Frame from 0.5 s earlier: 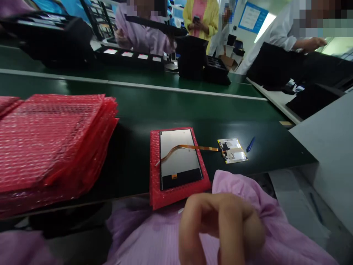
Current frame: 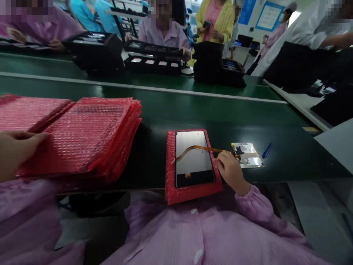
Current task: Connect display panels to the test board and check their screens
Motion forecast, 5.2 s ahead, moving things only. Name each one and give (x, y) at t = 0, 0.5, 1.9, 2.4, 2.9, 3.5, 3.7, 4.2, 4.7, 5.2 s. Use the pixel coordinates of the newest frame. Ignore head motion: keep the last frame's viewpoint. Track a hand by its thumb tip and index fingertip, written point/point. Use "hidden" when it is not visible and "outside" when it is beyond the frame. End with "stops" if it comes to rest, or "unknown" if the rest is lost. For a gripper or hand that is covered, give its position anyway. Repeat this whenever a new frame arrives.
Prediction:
red bubble wrap bag: (95, 141) (119, 154) (182, 186) (168, 168) (179, 170) (191, 172) (195, 171) (193, 168) stops
tablet display panel: hidden hidden hidden (231, 158) (235, 138) (192, 157) (191, 154) (192, 161) (196, 158) (194, 161)
orange flex cable: (200, 147) hidden (216, 133) stops
right hand: (215, 160)/(218, 167) (222, 144)/(223, 133) (203, 172)/(198, 164) (261, 148)/(258, 145) (257, 158)/(256, 154) (208, 179)/(206, 174) (218, 168)/(219, 157) (220, 168)/(219, 161) (214, 170)/(218, 153) (211, 173)/(217, 156)

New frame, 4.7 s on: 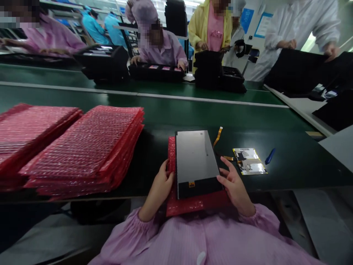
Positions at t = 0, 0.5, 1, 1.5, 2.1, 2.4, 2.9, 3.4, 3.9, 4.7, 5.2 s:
orange flex cable: (217, 138) (217, 138) (217, 138) (217, 138) (216, 157) (222, 171) (207, 164) (209, 160) (212, 156) (207, 157) (206, 159)
left hand: (174, 170)/(170, 158) (169, 168)/(168, 156) (171, 165)/(170, 157) (177, 174)/(173, 161) (186, 185)/(186, 167) (200, 190)/(201, 171) (200, 188)/(198, 182) (188, 170)/(193, 177) (197, 177)/(200, 172) (187, 195)/(191, 187) (184, 200)/(187, 195)
right hand: (216, 176)/(220, 159) (213, 180)/(219, 162) (214, 179)/(220, 162) (220, 163)/(221, 152) (220, 163)/(225, 148) (215, 174)/(215, 161) (208, 180)/(198, 164) (205, 185)/(198, 180) (196, 180)/(199, 182) (191, 181)/(192, 182) (189, 184)/(189, 183)

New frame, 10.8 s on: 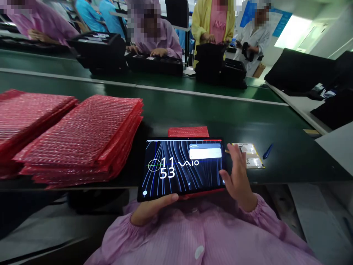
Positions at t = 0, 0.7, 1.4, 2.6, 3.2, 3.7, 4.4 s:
tablet display panel: (182, 168) (190, 165) (189, 169) (191, 167) (194, 173) (193, 174) (201, 174)
left hand: (178, 197)/(176, 197) (126, 189)/(154, 152) (150, 138)/(159, 139) (167, 187)/(160, 191) (163, 194)/(158, 203) (163, 192)/(159, 200) (168, 207)/(166, 219)
right hand: (220, 174)/(228, 150) (224, 198)/(218, 174) (225, 202)/(218, 176) (233, 192)/(223, 175) (234, 198)/(222, 180) (235, 196)/(223, 180) (242, 203)/(230, 185)

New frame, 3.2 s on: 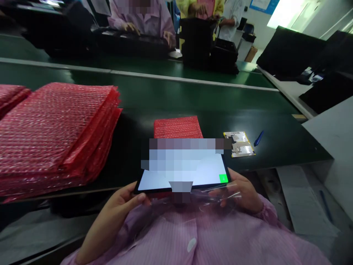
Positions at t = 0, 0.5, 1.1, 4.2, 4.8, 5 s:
tablet display panel: (184, 168) (183, 169) (191, 168) (201, 167) (191, 170) (186, 169)
left hand: (150, 194)/(145, 203) (149, 192)/(146, 200) (154, 208)/(155, 219) (162, 216)/(161, 225) (155, 213)/(154, 217) (155, 205)/(150, 204)
right hand: (225, 190)/(213, 171) (227, 187)/(215, 172) (233, 192)/(222, 175) (246, 193)/(236, 178) (243, 202)/(231, 180) (234, 200)/(222, 180)

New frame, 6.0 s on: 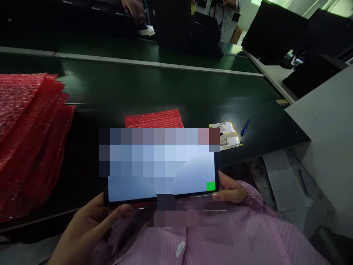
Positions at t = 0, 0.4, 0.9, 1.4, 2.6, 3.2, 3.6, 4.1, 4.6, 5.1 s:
tablet display panel: (162, 168) (164, 172) (172, 176) (180, 172) (159, 171) (160, 169) (159, 168) (161, 166) (163, 162) (160, 162)
left hand: (132, 202)/(126, 199) (133, 213)/(129, 210) (134, 229)/(131, 231) (142, 239)/(137, 242) (106, 194)/(104, 177) (115, 181)/(114, 173) (119, 177)/(118, 170) (126, 162)/(117, 149) (134, 159)/(129, 150) (132, 159)/(128, 151)
right hand: (214, 200)/(200, 180) (218, 200)/(201, 178) (224, 193)/(213, 176) (228, 188)/(217, 171) (209, 194)/(200, 177) (207, 193)/(197, 176) (207, 193)/(199, 176) (206, 188)/(196, 168) (155, 176)/(144, 165) (186, 157)/(187, 143)

